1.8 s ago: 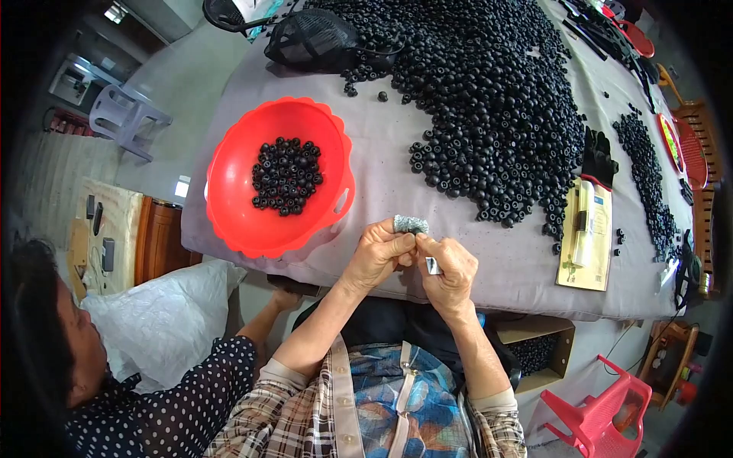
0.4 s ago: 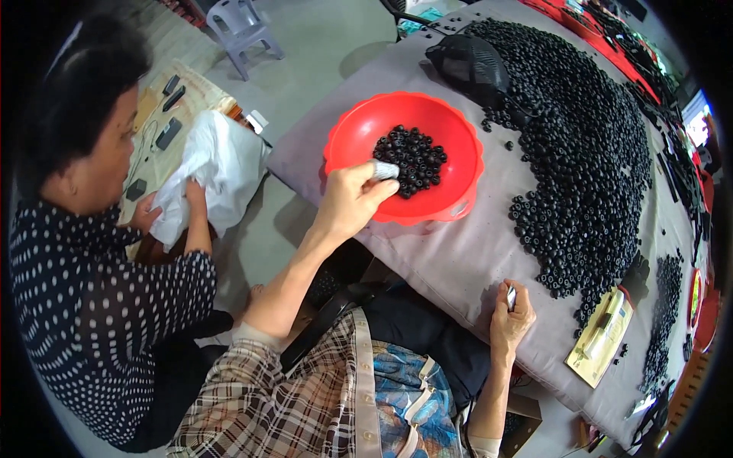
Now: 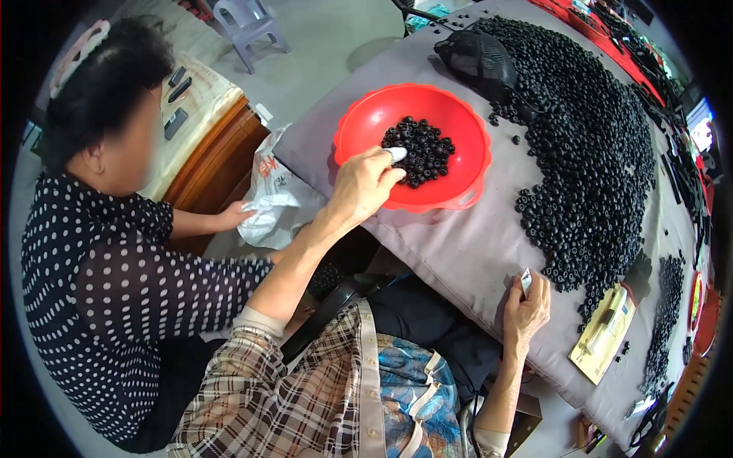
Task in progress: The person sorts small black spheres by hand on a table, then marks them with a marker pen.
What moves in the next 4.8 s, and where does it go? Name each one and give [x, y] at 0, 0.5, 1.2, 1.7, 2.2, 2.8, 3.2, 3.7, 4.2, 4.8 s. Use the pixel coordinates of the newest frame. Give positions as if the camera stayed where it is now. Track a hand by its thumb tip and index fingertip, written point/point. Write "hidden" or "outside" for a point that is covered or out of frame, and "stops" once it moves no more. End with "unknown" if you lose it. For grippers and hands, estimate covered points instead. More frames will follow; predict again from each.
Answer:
left hand: [398, 174]/[397, 162] [350, 174]/[347, 158] [361, 204]/[358, 186] [367, 223]/[363, 213] [415, 257]/[414, 249] [410, 249]/[413, 245] [409, 250]/[413, 244] [413, 250]/[416, 245] stops
right hand: [522, 278]/[531, 272] [522, 282]/[532, 272] [521, 288]/[530, 272] [521, 288]/[529, 275] [520, 291]/[528, 274] [519, 291]/[527, 275] [521, 286]/[528, 277] [520, 292]/[527, 276] stops

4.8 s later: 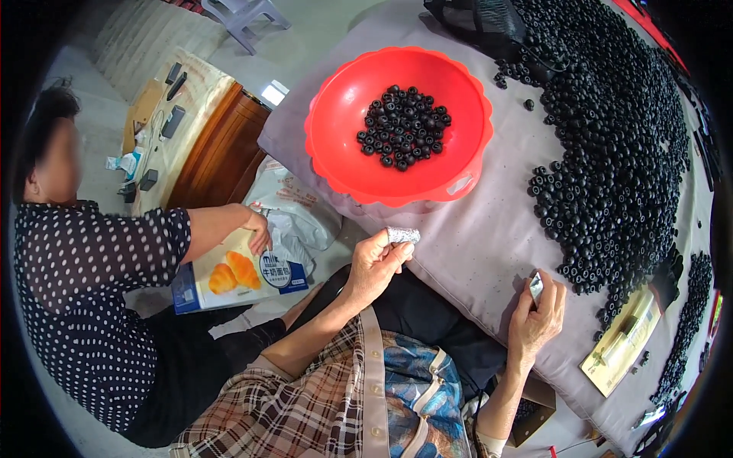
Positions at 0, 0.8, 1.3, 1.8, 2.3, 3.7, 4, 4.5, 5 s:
small tape-wrapped blade tool: [536, 286] [535, 285] [536, 287] [537, 286] [534, 291] [554, 296] [568, 311] [564, 303] [557, 298]
cardboard milk bread box: [238, 269] [238, 269] [238, 269] [238, 269] [322, 234] [343, 237] stops
left hand: [410, 245]/[415, 238] [393, 238]/[398, 230] [398, 245]/[401, 237] [341, 217]/[343, 213] [379, 249]/[385, 233] [361, 276]/[370, 267] [499, 260]/[500, 251] [548, 242]/[553, 228] [546, 242]/[556, 230]
right hand: [532, 292]/[541, 274] [532, 290]/[541, 273] [533, 292]/[542, 275] [534, 290]/[542, 273] [532, 296]/[542, 276] [551, 284]/[559, 275] [565, 292]/[567, 285] [563, 287]/[561, 282] [555, 284]/[555, 281]

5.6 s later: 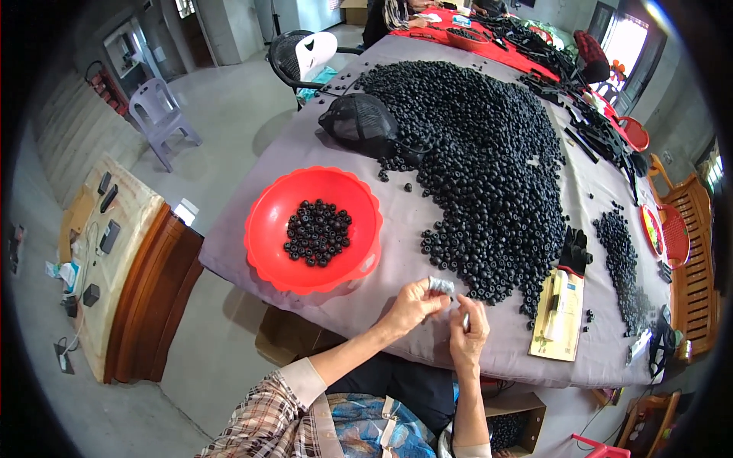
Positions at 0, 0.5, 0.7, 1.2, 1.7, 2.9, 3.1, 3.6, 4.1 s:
small tape-wrapped blade tool: [466, 321] [452, 317] [453, 320] [453, 317] [443, 309] [435, 311] stops
small black bead: [450, 299] [437, 297] [437, 300] [444, 302] [439, 294] [432, 298] stops
left hand: [449, 298]/[452, 292] [434, 294]/[436, 294] [432, 295]/[434, 295] [438, 302]/[442, 298] [435, 290]/[441, 288] [431, 300]/[435, 294] stops
right hand: [457, 310]/[460, 298] [436, 305]/[443, 297] [436, 308]/[444, 306] [437, 309]/[446, 297] [433, 300]/[441, 290] [433, 318]/[438, 304] stops

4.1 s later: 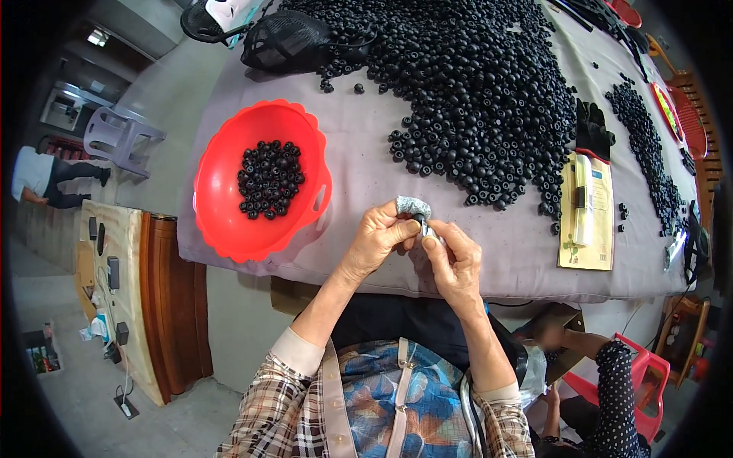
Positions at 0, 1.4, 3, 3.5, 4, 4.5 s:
small tape-wrapped blade tool: [428, 231] [428, 231] [458, 241] [467, 233] [495, 230] [546, 255]
left hand: [417, 220]/[426, 216] [418, 222]/[425, 218] [419, 221]/[427, 215] [284, 194]/[285, 183] [364, 223]/[364, 212] [407, 242]/[403, 243]
right hand: [426, 239]/[427, 225] [425, 237]/[426, 227] [435, 229]/[441, 225] [446, 224]/[451, 222] [474, 218]/[472, 220] [535, 236]/[526, 235]

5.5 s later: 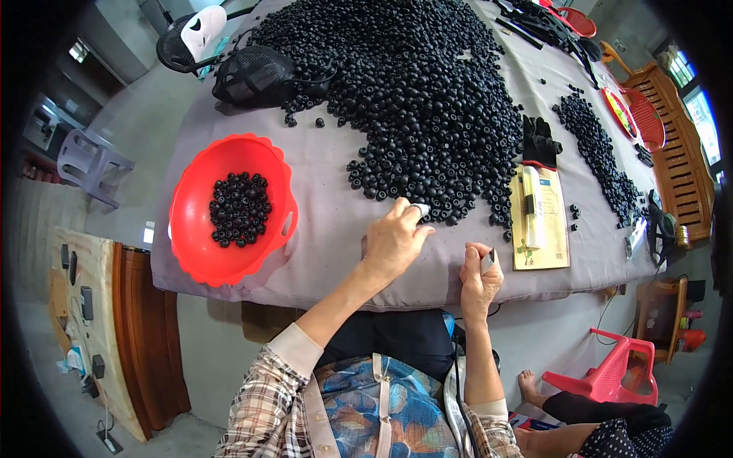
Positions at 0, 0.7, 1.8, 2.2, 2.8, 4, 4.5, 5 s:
small tape-wrapped blade tool: [488, 260] [425, 247] [403, 236] [399, 239] [401, 241] [397, 236] [397, 236] [408, 229]
left hand: [432, 230]/[424, 213] [394, 227]/[397, 228] [385, 222]/[392, 217] [386, 224]/[395, 219] stops
right hand: [470, 248]/[466, 249] [407, 243]/[408, 226] [402, 247]/[406, 229] [394, 248]/[399, 232] [397, 250]/[399, 234] [394, 244]/[396, 231] [392, 242]/[396, 231] [403, 234]/[402, 226]

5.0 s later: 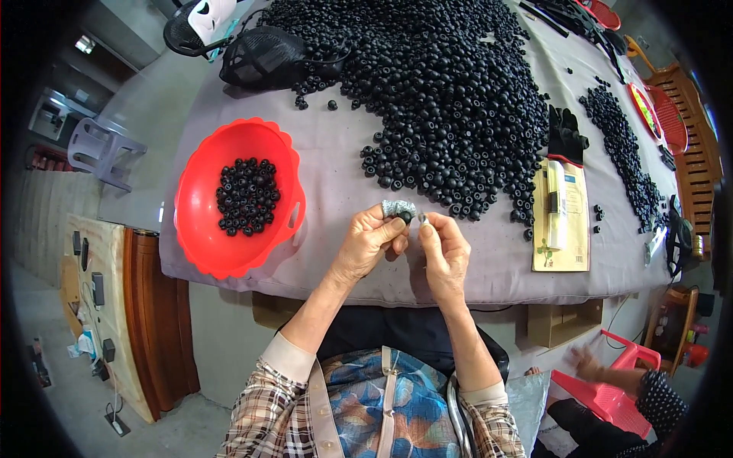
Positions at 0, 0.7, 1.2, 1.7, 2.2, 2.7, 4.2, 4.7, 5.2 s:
small tape-wrapped blade tool: [425, 222] [412, 238] [421, 237] [414, 236] [416, 237] [415, 235] [423, 243] [465, 241] [463, 243]
small black bead: [404, 216] [401, 217] [404, 218] [407, 220] [407, 222] [407, 223] [406, 220] [365, 240] hidden
left hand: [402, 218]/[409, 216] [398, 213]/[407, 213] [396, 215]/[406, 211] [402, 220]/[411, 214] [402, 224]/[412, 217] [402, 223]/[413, 218] [402, 221]/[413, 216] [367, 246]/[373, 239] [270, 218]/[254, 205]
right hand: [419, 227]/[419, 219] [410, 235]/[408, 215] [407, 234]/[412, 221] [412, 244]/[416, 226] [412, 246]/[417, 229] [412, 245]/[416, 228] [412, 237]/[411, 225] [447, 232]/[449, 233] [446, 234]/[448, 236]

